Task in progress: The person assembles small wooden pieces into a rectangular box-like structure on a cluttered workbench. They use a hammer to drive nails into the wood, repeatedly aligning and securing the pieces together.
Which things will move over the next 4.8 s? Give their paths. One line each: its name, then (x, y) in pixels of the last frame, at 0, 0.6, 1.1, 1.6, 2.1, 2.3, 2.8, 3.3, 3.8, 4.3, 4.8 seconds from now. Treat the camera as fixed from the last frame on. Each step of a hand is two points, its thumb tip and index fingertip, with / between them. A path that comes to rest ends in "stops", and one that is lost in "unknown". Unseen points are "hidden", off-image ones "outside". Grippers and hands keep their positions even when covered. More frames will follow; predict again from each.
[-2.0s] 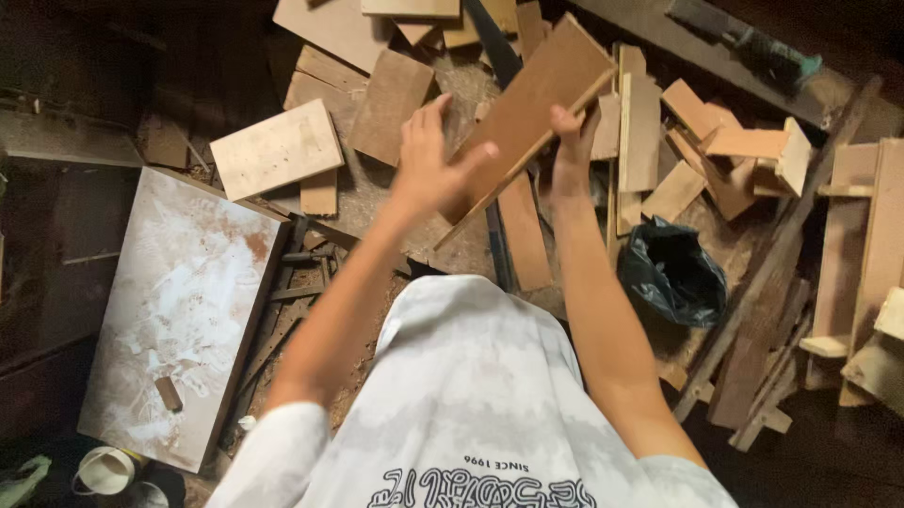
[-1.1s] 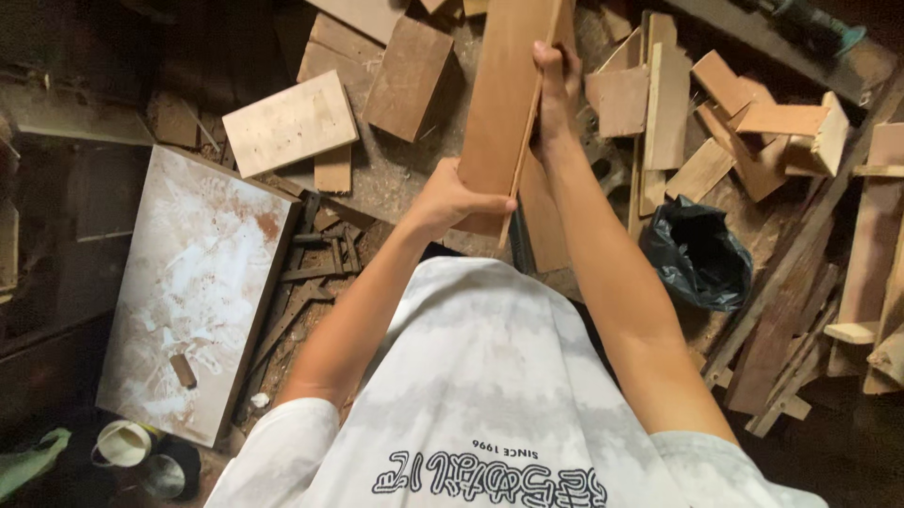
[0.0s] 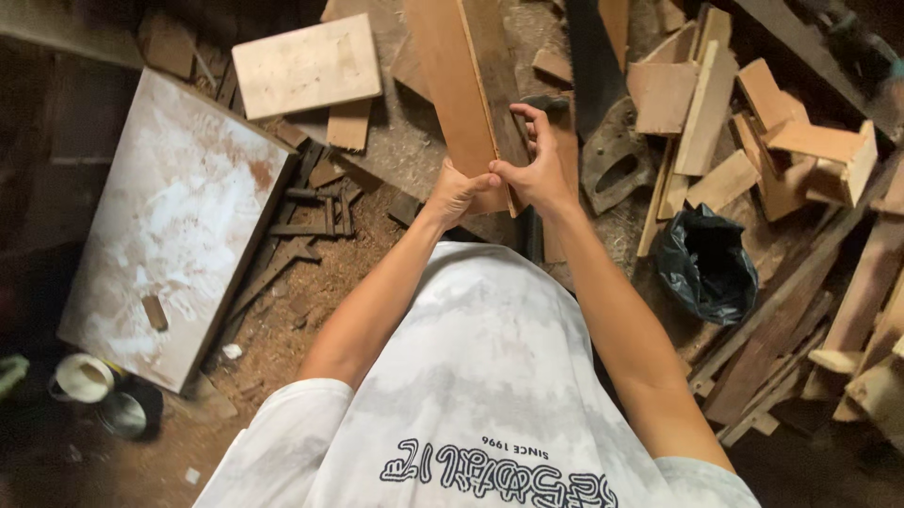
long brown wooden box assembly: (469, 92) (438, 120) (431, 164) (445, 153) (436, 144) (435, 134) (435, 134) (436, 122) (444, 130) (461, 131) (466, 129)
claw hammer with black handle: (528, 176) (528, 176) (528, 176) (528, 176) (528, 176) (526, 148) (559, 129) (586, 146) stops
left hand: (496, 181)/(493, 158) (456, 168)/(452, 155) (448, 168)/(451, 170) (444, 161)/(458, 175) (440, 194)/(416, 102) (436, 182)/(419, 98) (433, 186)/(419, 104) (440, 174)/(419, 97) (450, 173)/(422, 97) (456, 178)/(436, 98) (480, 172)/(501, 102)
right hand: (492, 167)/(512, 110) (478, 206)/(496, 144) (480, 198)/(486, 120) (494, 190)/(494, 170) (487, 169)/(488, 152) (507, 181)/(525, 142) (549, 160)/(564, 141) (548, 166)/(561, 140) (511, 151)/(508, 138) (521, 148)/(520, 131) (520, 148)/(520, 133)

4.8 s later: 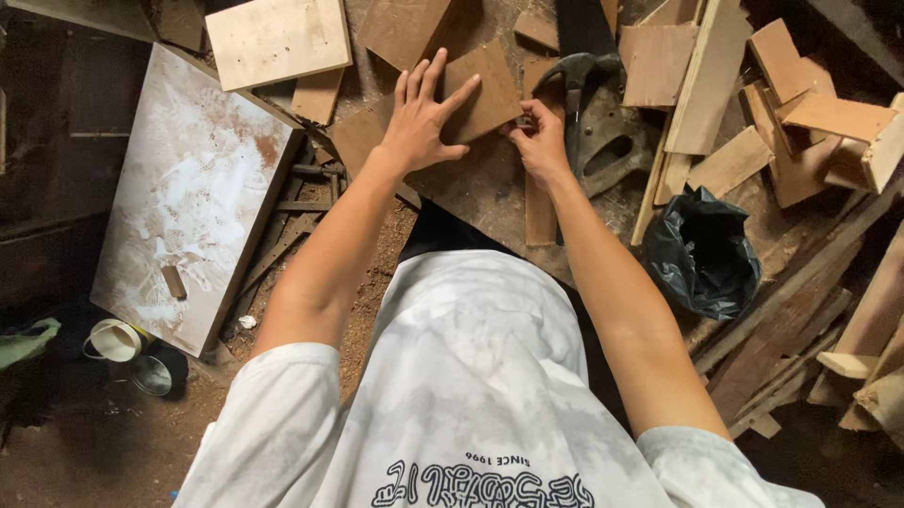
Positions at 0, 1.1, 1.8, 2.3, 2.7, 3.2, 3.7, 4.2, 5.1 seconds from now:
claw hammer with black handle: (572, 133) (572, 133) (572, 133) (572, 133) (572, 133) (572, 133) (572, 133) (572, 133) (544, 124)
left hand: (464, 156)/(480, 79) (459, 151)/(479, 80) (473, 151)/(482, 70) (653, 224)/(682, 186) (619, 245)/(639, 228) (627, 237)/(643, 224) (652, 228)/(658, 217) (651, 212)/(660, 200) (471, 113)/(473, 104)
right hand: (507, 129)/(507, 111) (506, 125)/(506, 108) (514, 135)/(522, 99) (678, 196)/(673, 189) (649, 233)/(656, 228) (647, 221)/(653, 222) (683, 231)/(679, 225) (682, 218)/(684, 211) (525, 134)/(549, 114)

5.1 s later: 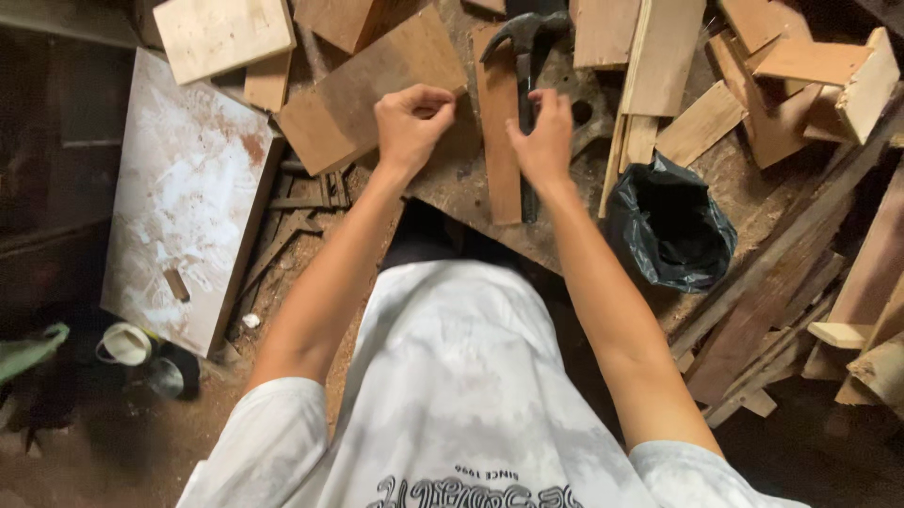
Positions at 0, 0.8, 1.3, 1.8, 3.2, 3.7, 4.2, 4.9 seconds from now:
long brown wooden box assembly: (371, 92) (361, 115) stops
claw hammer with black handle: (527, 106) (519, 129) (517, 137) (521, 145) (482, 163) (472, 162) (478, 166) (486, 169)
left hand: (449, 102)/(451, 93) (440, 88)/(437, 82) (437, 85)/(433, 86) (436, 91)/(431, 88) (442, 97)/(439, 89) (451, 100)/(443, 93) (451, 99)/(441, 90) (443, 105)/(438, 97)
right hand: (512, 119)/(534, 96) (511, 124)/(531, 109) (509, 124)/(526, 110) (518, 123)/(524, 106) (473, 156)/(483, 135) (469, 156)/(478, 136) (472, 161)/(483, 140) (481, 155)/(496, 143)

